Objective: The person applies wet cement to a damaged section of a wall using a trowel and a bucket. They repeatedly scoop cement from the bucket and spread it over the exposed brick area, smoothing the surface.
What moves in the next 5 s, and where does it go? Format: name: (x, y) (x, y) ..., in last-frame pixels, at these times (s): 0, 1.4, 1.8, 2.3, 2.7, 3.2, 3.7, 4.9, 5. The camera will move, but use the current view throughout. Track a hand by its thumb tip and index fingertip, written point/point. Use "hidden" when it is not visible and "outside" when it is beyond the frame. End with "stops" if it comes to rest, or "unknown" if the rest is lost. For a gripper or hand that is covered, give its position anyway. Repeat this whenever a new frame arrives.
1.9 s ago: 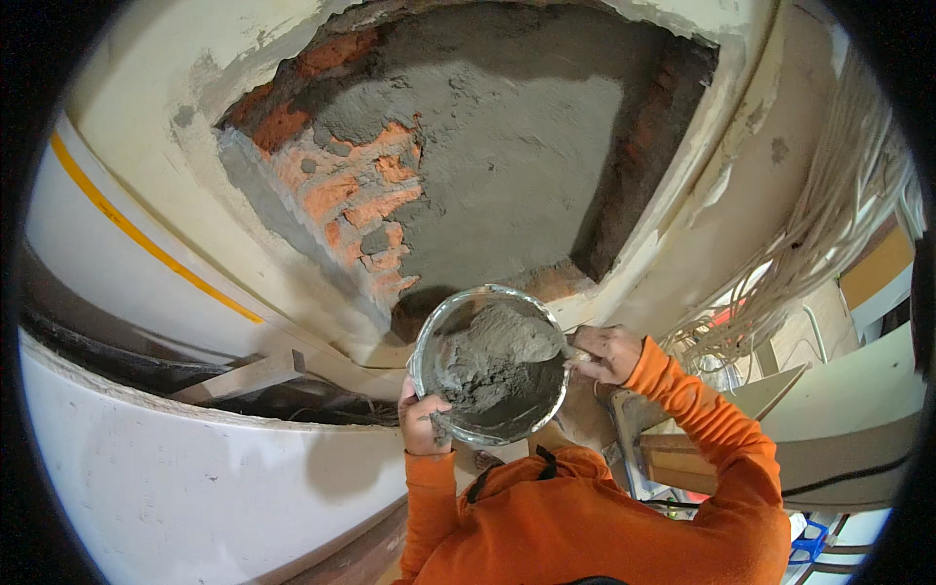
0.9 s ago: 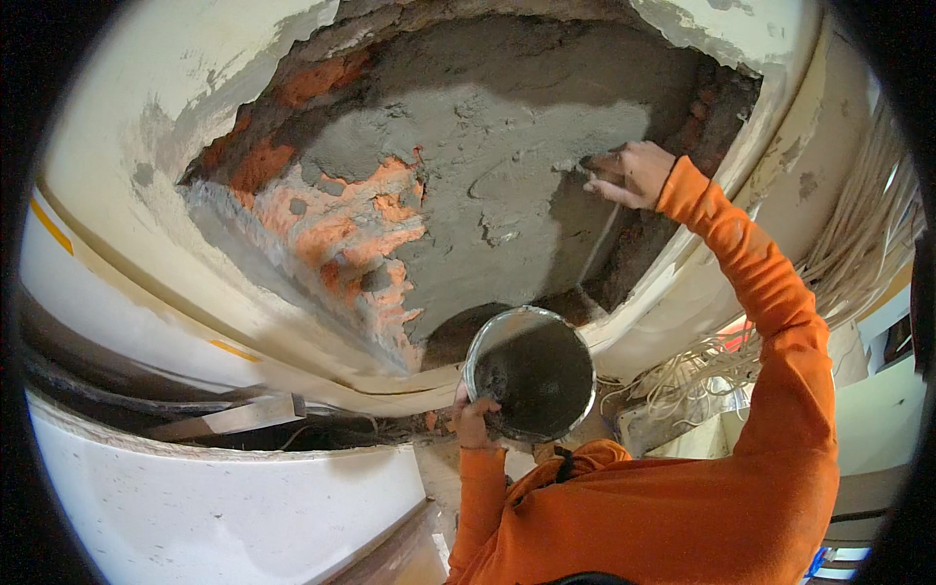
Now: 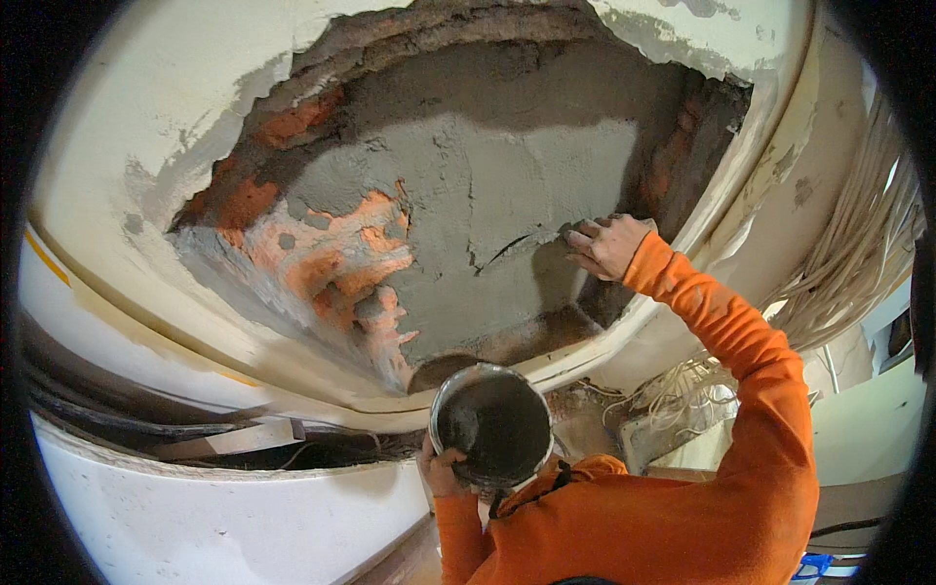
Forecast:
round cement bucket: (491, 426) (493, 384) (506, 367) (516, 364) (507, 391) (488, 407) (486, 414) (503, 417) (504, 419)
trowel with wooden handle: (529, 241) (567, 178) (505, 324) (519, 326) (507, 401) (502, 425) (509, 412) stops
left hand: (456, 455)/(442, 422) (448, 425)/(438, 376) (463, 407)/(449, 351) (483, 410)/(466, 355) (477, 438)/(473, 382) (442, 457)/(424, 405) (446, 456)/(431, 406) (456, 443)/(450, 404) (455, 445)/(449, 406)
right hand: (579, 256)/(579, 233) (586, 226)/(603, 209) (543, 341)/(540, 328) (558, 357)/(558, 349) (529, 415)/(535, 421) (543, 443)/(549, 448) (547, 441)/(553, 431) (543, 449)/(538, 432) (549, 449)/(542, 431)

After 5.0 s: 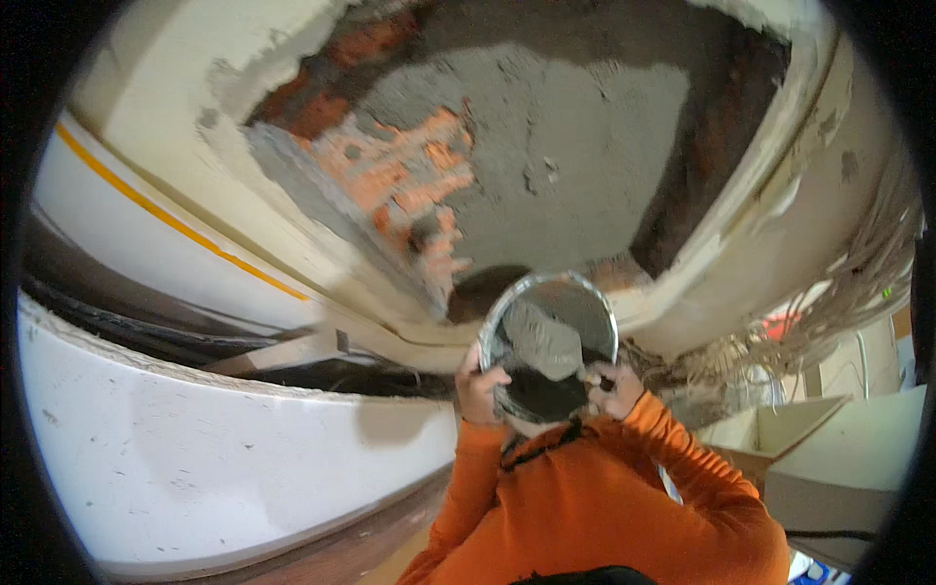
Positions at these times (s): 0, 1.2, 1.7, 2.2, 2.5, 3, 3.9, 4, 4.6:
round cement bucket: (548, 351) (549, 349) (531, 342) (540, 339) (538, 334) (524, 332) (546, 316) stops
trowel with wooden handle: (551, 348) (578, 334) (658, 103) (634, 92) (620, 84) (555, 86) (569, 312) (562, 319) (522, 335)
left hand: (497, 372)/(496, 333) (497, 367)/(500, 318) (476, 362)/(482, 322) (493, 347)/(502, 309) (497, 333)/(510, 297) (483, 329)/(498, 294) (498, 328)/(511, 289) (509, 328)/(518, 288) (497, 345)/(507, 303)
right hand: (589, 390)/(584, 372) (577, 402)/(576, 361) (631, 170)/(662, 132) (604, 156)/(636, 115) (580, 157)/(614, 114) (525, 171)/(552, 119) (595, 348)/(601, 334) (584, 342)/(593, 335) (536, 357)/(531, 365)

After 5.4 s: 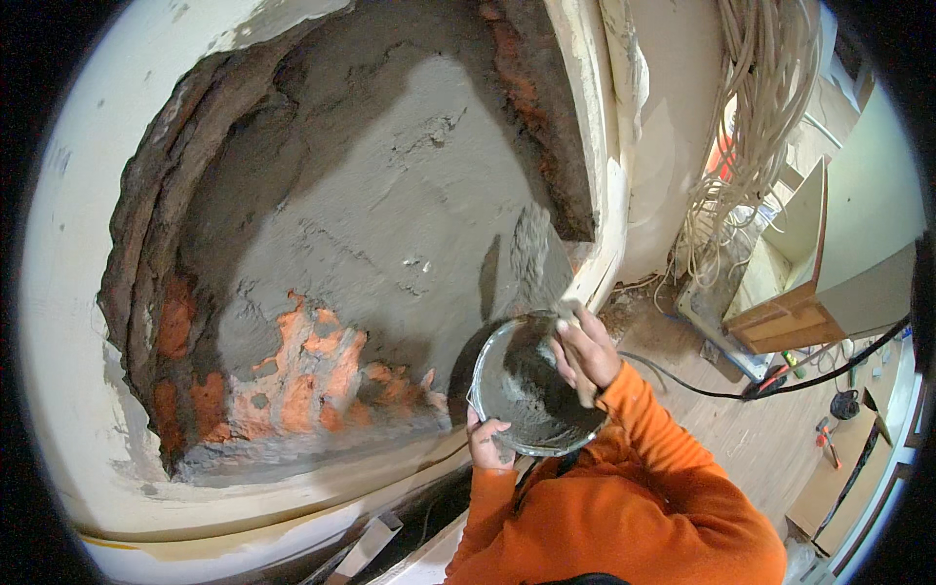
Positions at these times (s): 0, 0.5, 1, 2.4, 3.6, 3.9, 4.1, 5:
round cement bucket: (538, 383) (513, 434) (525, 413) (547, 347) (562, 361) (561, 350) (565, 360) (547, 393)
trowel with wooden handle: (543, 271) (461, 243) (346, 257) (543, 325) (524, 372) (536, 363) (554, 371) (501, 133)
left hand: (501, 426)/(486, 386) (477, 464)/(466, 432) (477, 453)/(464, 412) (492, 390)/(479, 340) (504, 404)/(505, 346) (511, 395)/(502, 342) (511, 395)/(506, 350) (509, 425)/(501, 388)
right hand: (559, 327)/(549, 312) (442, 306)/(455, 258) (376, 347)/(363, 287) (575, 365)/(582, 354) (549, 384)/(543, 402) (559, 385)/(543, 401) (581, 402)/(564, 416) (524, 184)/(524, 143)

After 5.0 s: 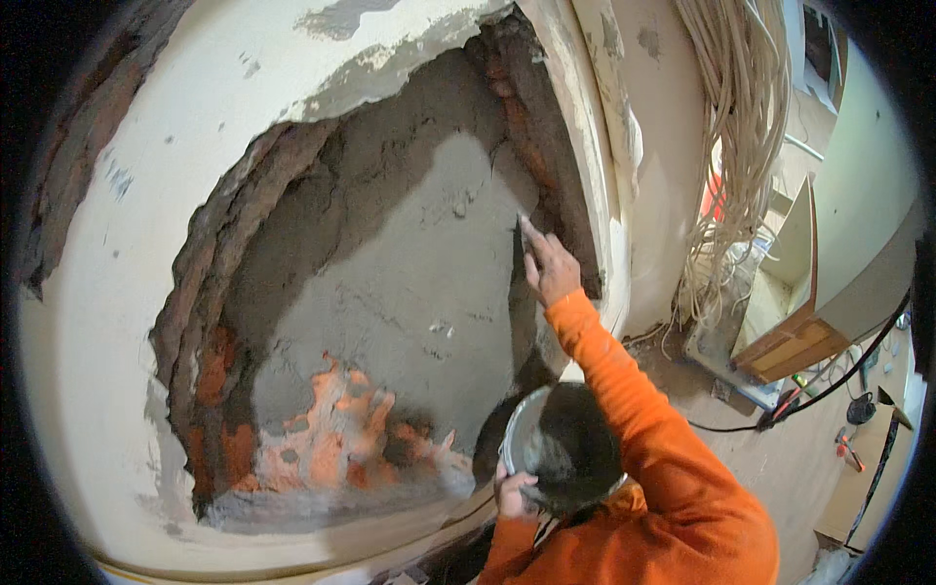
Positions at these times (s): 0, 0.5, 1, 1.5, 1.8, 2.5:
trowel with wooden handle: (507, 205) (478, 187) (483, 264) (438, 234) (362, 290) (400, 231)
right hand: (531, 251)/(529, 213) (498, 248)/(491, 217) (516, 303)/(522, 280) (460, 286)/(458, 282) (425, 312)/(440, 292) (438, 275)/(449, 261)

